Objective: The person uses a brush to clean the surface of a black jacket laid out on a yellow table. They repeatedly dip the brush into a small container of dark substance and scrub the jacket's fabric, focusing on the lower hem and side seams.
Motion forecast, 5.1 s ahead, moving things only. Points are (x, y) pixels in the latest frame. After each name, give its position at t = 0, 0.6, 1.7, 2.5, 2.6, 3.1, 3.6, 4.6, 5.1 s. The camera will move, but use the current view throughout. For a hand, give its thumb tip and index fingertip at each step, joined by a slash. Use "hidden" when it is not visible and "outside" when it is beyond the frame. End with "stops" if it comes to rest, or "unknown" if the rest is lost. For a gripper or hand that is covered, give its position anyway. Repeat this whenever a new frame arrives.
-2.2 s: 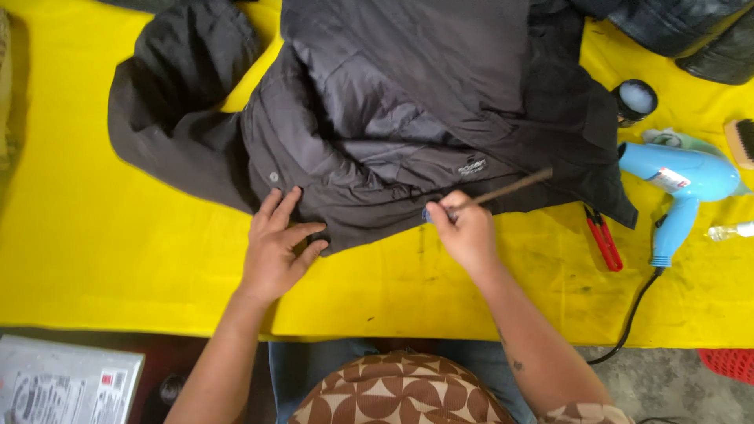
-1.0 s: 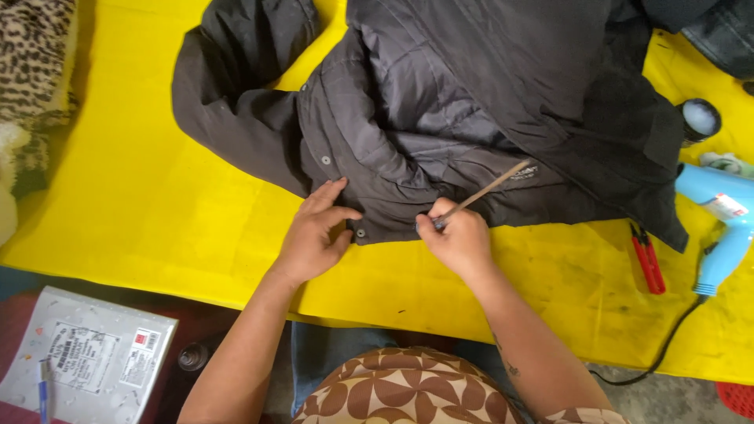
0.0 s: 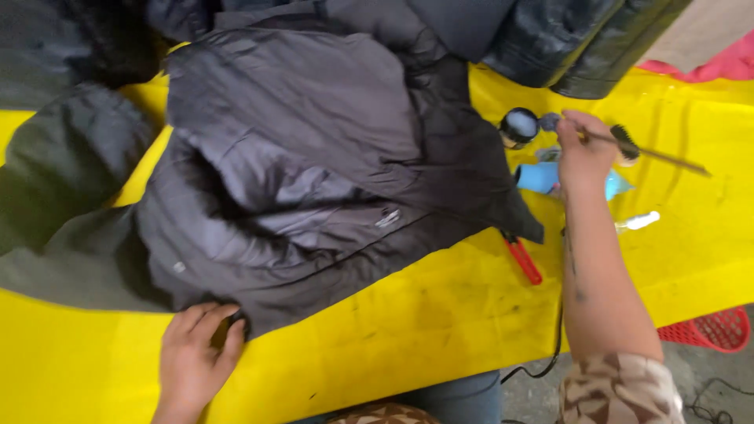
wooden stick brush with blue cloth tip: (624, 145) (556, 104) (582, 98) (448, 233) (426, 232) (299, 342) (301, 314) (376, 280) (337, 298)
black padded jacket: (318, 183) (318, 183) (318, 183) (318, 183) (301, 172) (302, 180) stops
left hand: (239, 323)/(235, 307) (238, 323)/(231, 309) (243, 328)/(230, 310) (251, 298)/(212, 269) (248, 308)/(215, 273) (230, 350)/(237, 342) (232, 349)/(233, 342) stops
right hand: (565, 121)/(566, 113) (524, 116)/(525, 112) (532, 106)/(536, 103) (411, 253)/(411, 240) (385, 267)/(378, 254) (251, 350)/(252, 343) (246, 346)/(247, 339) (319, 308)/(328, 299) (287, 324)/(295, 316)

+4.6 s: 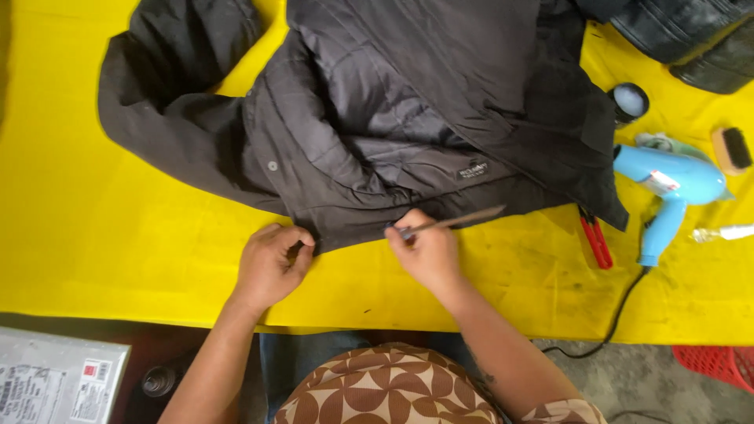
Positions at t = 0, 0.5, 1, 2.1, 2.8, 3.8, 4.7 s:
wooden stick brush with blue cloth tip: (450, 221) (410, 229) (367, 230) (459, 201) (457, 218) (413, 220) (398, 283)
black padded jacket: (395, 112) (395, 112) (395, 110) (398, 108) (399, 107) (400, 111) (411, 109)
left hand: (311, 245)/(312, 241) (312, 247)/(313, 245) (312, 248)/(312, 245) (314, 249)/(317, 247) (312, 250)/(322, 231) (309, 257)/(327, 247) (318, 276)/(325, 276)
right hand: (389, 235)/(397, 229) (359, 241)/(367, 236) (325, 246)/(334, 241) (404, 217)/(412, 216) (393, 227)/(399, 223) (362, 221)/(371, 217) (354, 252)/(347, 241)

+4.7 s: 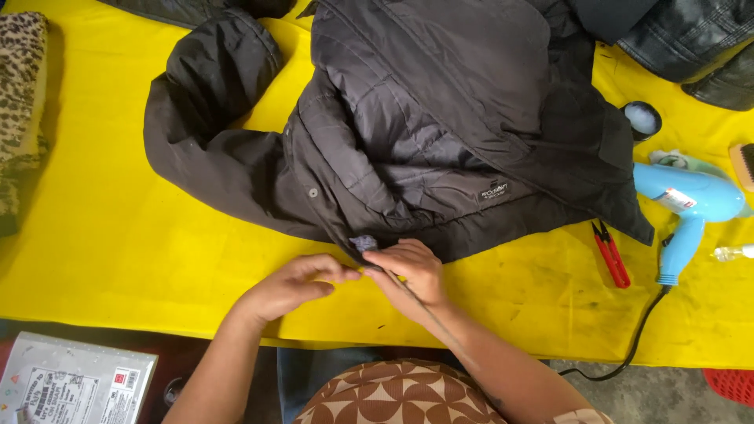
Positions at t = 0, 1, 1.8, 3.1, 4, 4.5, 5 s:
wooden stick brush with blue cloth tip: (410, 297) (421, 326) (483, 281) (439, 248) (490, 226) (476, 239) (447, 258)
left hand: (334, 290)/(340, 289) (305, 217)/(316, 212) (341, 275)/(329, 253) (381, 301)/(376, 278) stops
right hand: (368, 267)/(362, 256) (368, 317)/(367, 289) (460, 247)/(464, 227) (396, 264)/(396, 253) (448, 240)/(455, 241) (434, 243)/(444, 246) (407, 261)/(416, 265)

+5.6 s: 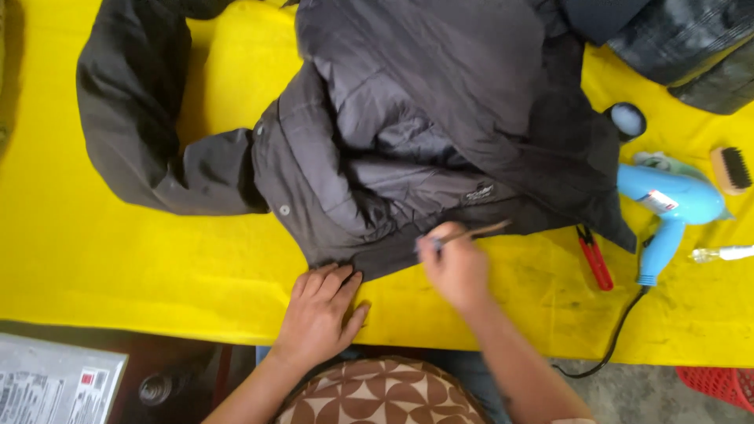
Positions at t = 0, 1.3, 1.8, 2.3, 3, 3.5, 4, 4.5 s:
wooden stick brush with blue cloth tip: (464, 236) (469, 222) (465, 234) (449, 240) (507, 236) (468, 245) (403, 234) (367, 258)
left hand: (367, 305)/(360, 274) outside unknown
right hand: (421, 242)/(431, 246) (402, 252)/(406, 247) (409, 254)/(418, 248) (399, 258)/(408, 250) (447, 237)/(459, 233) (417, 248)/(427, 244) (367, 248)/(375, 238) (348, 255)/(356, 244)

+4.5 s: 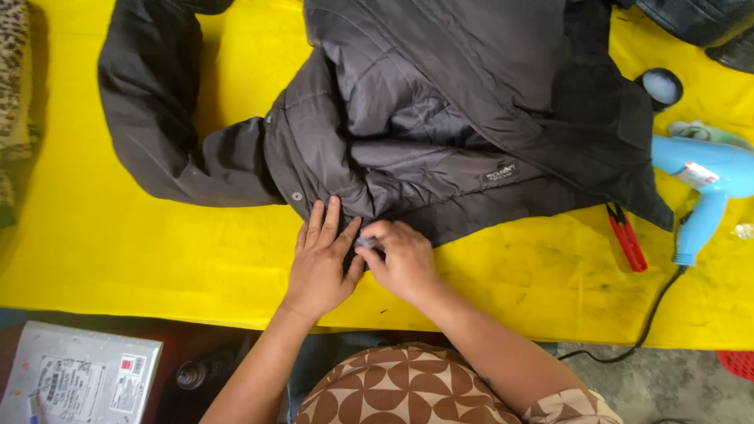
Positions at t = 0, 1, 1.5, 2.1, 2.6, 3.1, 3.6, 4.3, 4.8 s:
wooden stick brush with blue cloth tip: (383, 249) (480, 193) (452, 216) (474, 232) (429, 261) (405, 259) (390, 222) (373, 256) (367, 247)
left hand: (362, 259)/(358, 223) (364, 258)/(352, 225) (359, 256)/(358, 227) (357, 257)/(362, 232) (357, 264)/(349, 230) (354, 269)/(341, 233) (358, 274)/(336, 222) (354, 269)/(335, 221) (354, 269)/(338, 223)
right hand: (364, 246)/(371, 234) (430, 215)/(441, 206) (424, 231)/(431, 225) (429, 244)/(437, 238) (391, 258)/(399, 252) (353, 250)/(353, 240) (341, 247)/(341, 239) (353, 262)/(356, 258) (350, 255)/(356, 252)

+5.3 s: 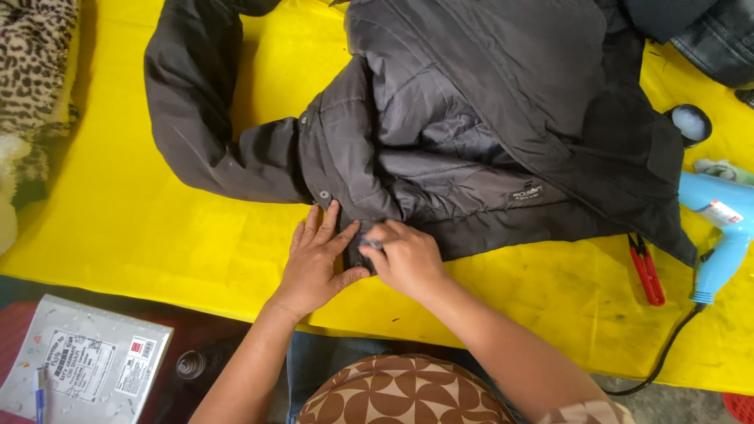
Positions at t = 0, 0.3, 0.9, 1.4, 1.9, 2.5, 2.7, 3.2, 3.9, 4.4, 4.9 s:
wooden stick brush with blue cloth tip: (383, 243) (387, 240) (376, 226) (417, 237) (397, 260) (401, 263) (417, 231) (415, 224) (368, 261) (378, 276) (473, 276)
left hand: (372, 271)/(360, 225) (371, 272)/(368, 232) (371, 269)/(361, 224) (366, 274)/(350, 217) (342, 242)/(327, 213) (337, 231)/(323, 235) stops
right hand: (364, 251)/(372, 243) (367, 256)/(374, 249) (364, 248)/(375, 247) (373, 272)/(373, 268) (346, 260)/(350, 254) (348, 266)/(351, 264) (353, 253)/(349, 248) (352, 249)/(345, 247) (347, 259)/(349, 247) (351, 259)/(352, 250) (445, 252)/(438, 234)

